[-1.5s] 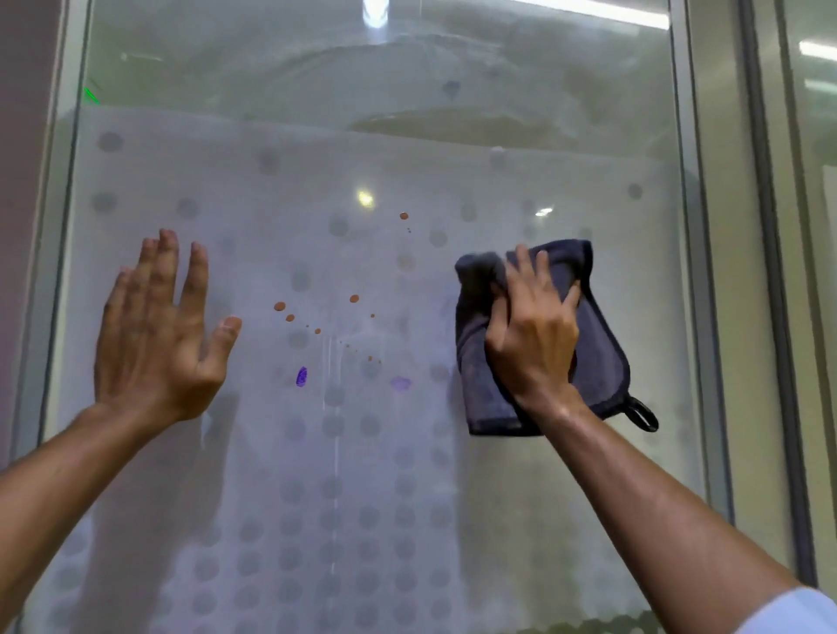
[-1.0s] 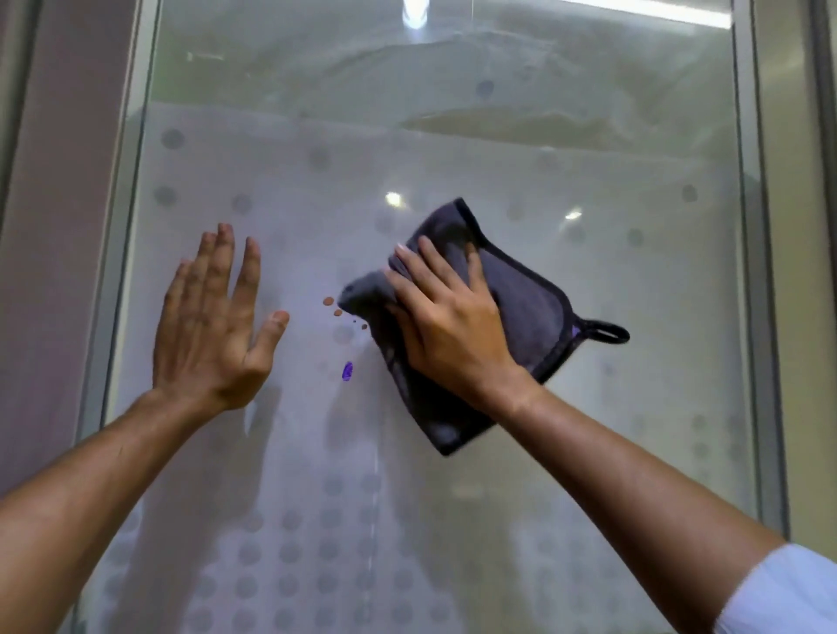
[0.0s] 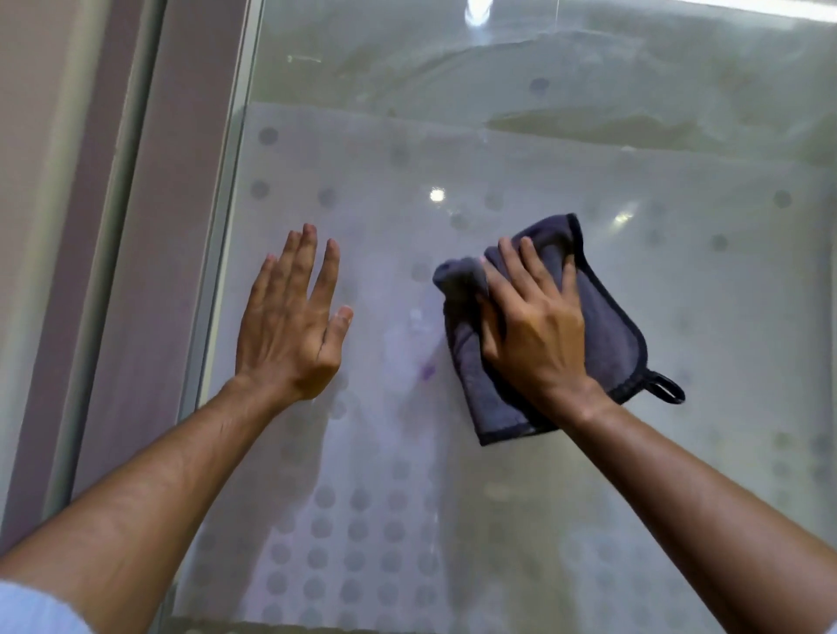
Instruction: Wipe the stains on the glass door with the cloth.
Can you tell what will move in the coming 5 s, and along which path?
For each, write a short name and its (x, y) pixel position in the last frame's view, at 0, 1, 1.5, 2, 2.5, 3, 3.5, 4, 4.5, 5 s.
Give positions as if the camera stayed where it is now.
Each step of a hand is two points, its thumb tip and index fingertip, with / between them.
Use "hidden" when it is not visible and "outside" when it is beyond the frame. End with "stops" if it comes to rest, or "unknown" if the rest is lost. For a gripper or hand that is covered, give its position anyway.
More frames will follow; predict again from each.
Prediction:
dark gray cloth: (540, 329) (496, 385) (639, 365) (699, 457) (729, 478) (656, 355) (508, 340) (508, 347) (498, 350) (502, 354)
left hand: (343, 307)/(322, 234) (345, 324)/(325, 251) (347, 331)/(329, 258) (346, 332)/(321, 272) (353, 338)/(328, 267) (355, 340)/(328, 268) (357, 341)/(327, 268) (418, 271)/(400, 255) (416, 265)/(401, 263) (417, 264)/(403, 260)
right hand: (490, 297)/(489, 262) (442, 361)/(436, 327) (600, 335)/(605, 289) (674, 423)/(671, 369) (699, 435)/(687, 383) (629, 316)/(645, 269) (457, 305)/(477, 257) (483, 295)/(494, 227) (546, 273)/(527, 241) (548, 287)/(550, 254)

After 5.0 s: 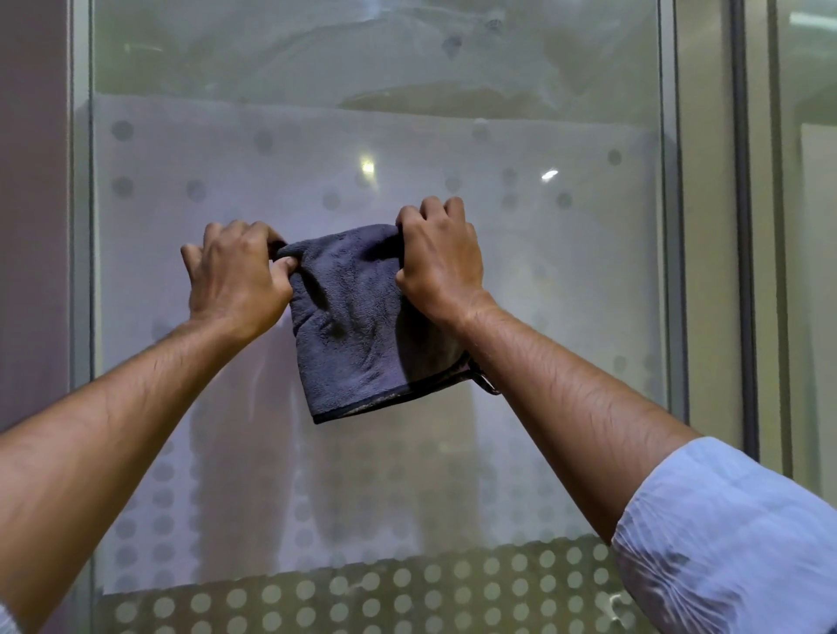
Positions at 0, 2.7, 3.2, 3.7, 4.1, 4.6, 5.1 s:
dark gray cloth: (377, 320) (553, 460) (572, 414) (589, 374) (574, 412) (538, 444) (572, 438)
right hand: (408, 256)/(408, 226) (539, 421)/(562, 377) unknown

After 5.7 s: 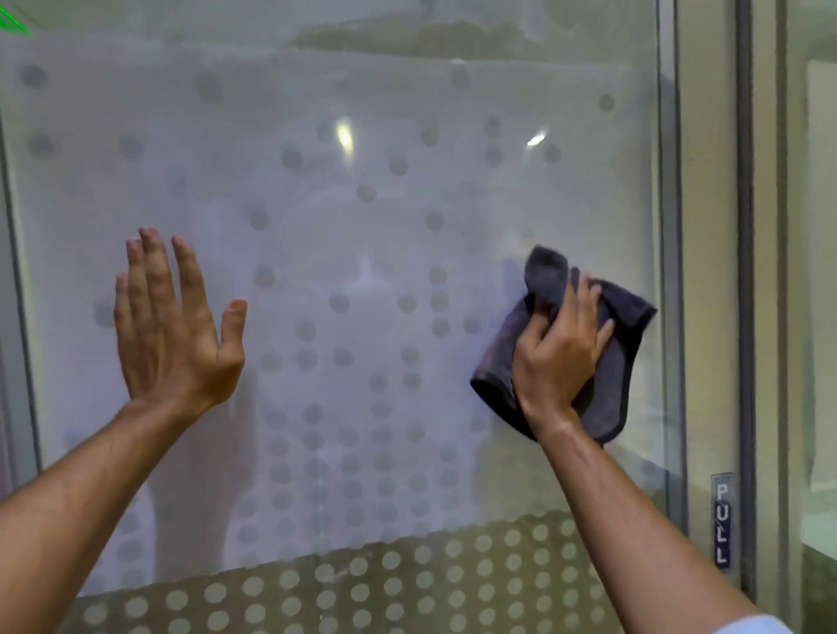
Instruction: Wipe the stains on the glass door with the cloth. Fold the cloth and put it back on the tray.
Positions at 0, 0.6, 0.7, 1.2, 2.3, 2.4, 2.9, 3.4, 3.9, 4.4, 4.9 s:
dark gray cloth: (565, 350) (512, 352) (489, 341) (417, 332) (426, 350) (427, 352) (420, 382) (448, 456) (529, 584) outside hidden
left hand: (233, 297)/(164, 230) (233, 301)/(165, 232) (234, 301)/(165, 232) (241, 299)/(185, 235) (338, 279)/(318, 276) (338, 284)/(318, 278) (339, 297)/(321, 279) (368, 363)/(348, 356) (428, 468)/(416, 458) (597, 542)/(587, 528) outside
right hand: (531, 308)/(562, 267) (465, 323)/(483, 274) (444, 309)/(461, 262) (351, 312)/(376, 250) (437, 251)/(450, 230) (438, 250)/(452, 234) (449, 306)/(470, 295) (492, 368)/(511, 367) (594, 488)/(596, 472) outside unknown

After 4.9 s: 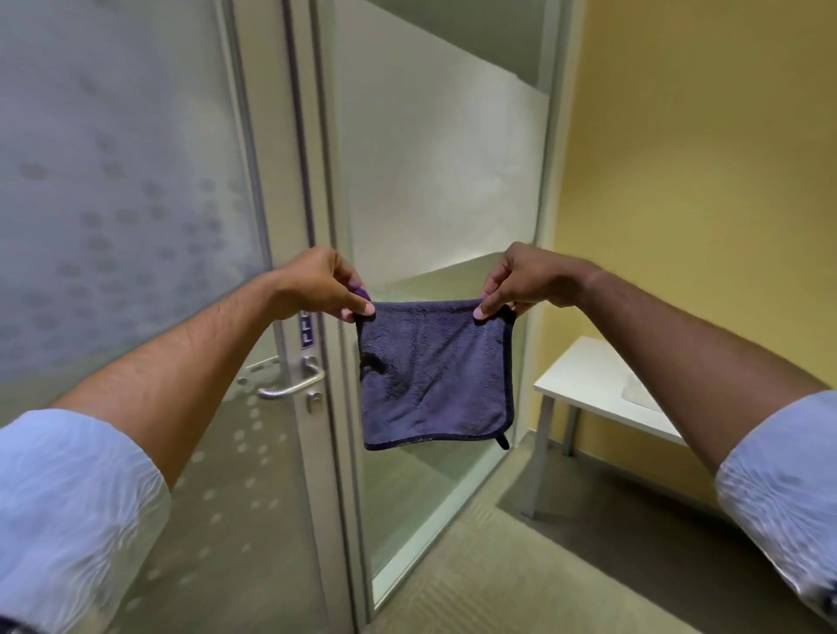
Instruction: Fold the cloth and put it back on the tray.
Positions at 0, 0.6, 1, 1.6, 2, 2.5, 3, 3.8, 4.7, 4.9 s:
dark gray cloth: (435, 374) (581, 375) (605, 347) (664, 339) (674, 330) (663, 319) (657, 306) (669, 289) stops
left hand: (366, 316)/(363, 310) (526, 315)/(518, 310) (565, 302)/(560, 298) (627, 305)/(627, 300) (639, 300)/(635, 298) (636, 294)/(641, 293) (644, 282)/(650, 283) (667, 266)/(677, 264) (672, 265)/(680, 254) (671, 266)/(677, 261)
right hand: (478, 318)/(484, 310) (630, 328)/(635, 324) (649, 315)/(655, 314) (701, 319)/(706, 315) (706, 313)/(711, 308) (693, 305)/(672, 299) (685, 288)/(668, 285) (687, 270)/(693, 264) (678, 275)/(676, 266) (679, 274)/(681, 262)

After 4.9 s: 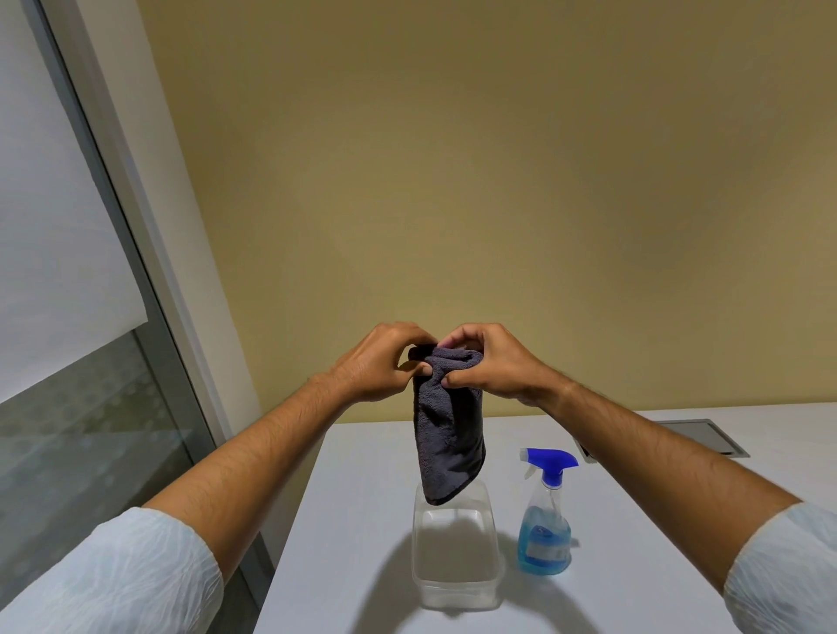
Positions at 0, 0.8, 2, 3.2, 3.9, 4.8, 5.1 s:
dark gray cloth: (449, 421) (434, 386) (437, 418) (432, 455) (446, 479) (452, 501) (451, 501)
left hand: (426, 363)/(431, 345) (395, 327)/(396, 326) (389, 396)/(388, 379) (388, 443)/(383, 436) (430, 473)/(424, 470) (427, 497)/(423, 492) (438, 509)/(422, 472)
right hand: (446, 385)/(442, 351) (464, 422)/(461, 398) (471, 412)/(468, 403) (461, 442)/(466, 437) (467, 471)/(473, 477) (469, 492)/(478, 491) (460, 495)/(480, 468)

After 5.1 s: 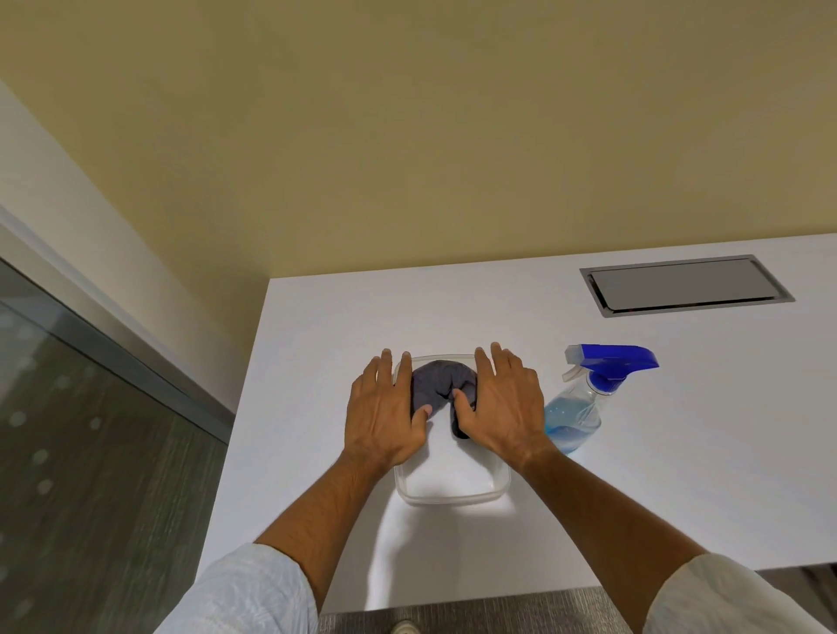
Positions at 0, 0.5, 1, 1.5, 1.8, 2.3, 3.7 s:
blue spray bottle: (586, 399) (586, 399) (586, 399) (573, 403) (571, 403) (577, 373) (450, 437)
left hand: (425, 403)/(401, 353) (464, 439)/(435, 378) (532, 454)/(517, 401) (549, 430)/(533, 400) (548, 430)/(532, 402) (550, 405)/(538, 373) (434, 472)/(424, 437)
right hand: (455, 385)/(482, 346) (474, 423)/(496, 376) (576, 459)/(588, 438) (578, 437)/(586, 398) (574, 434)/(582, 399) (579, 412)/(585, 366) (457, 476)/(464, 428)

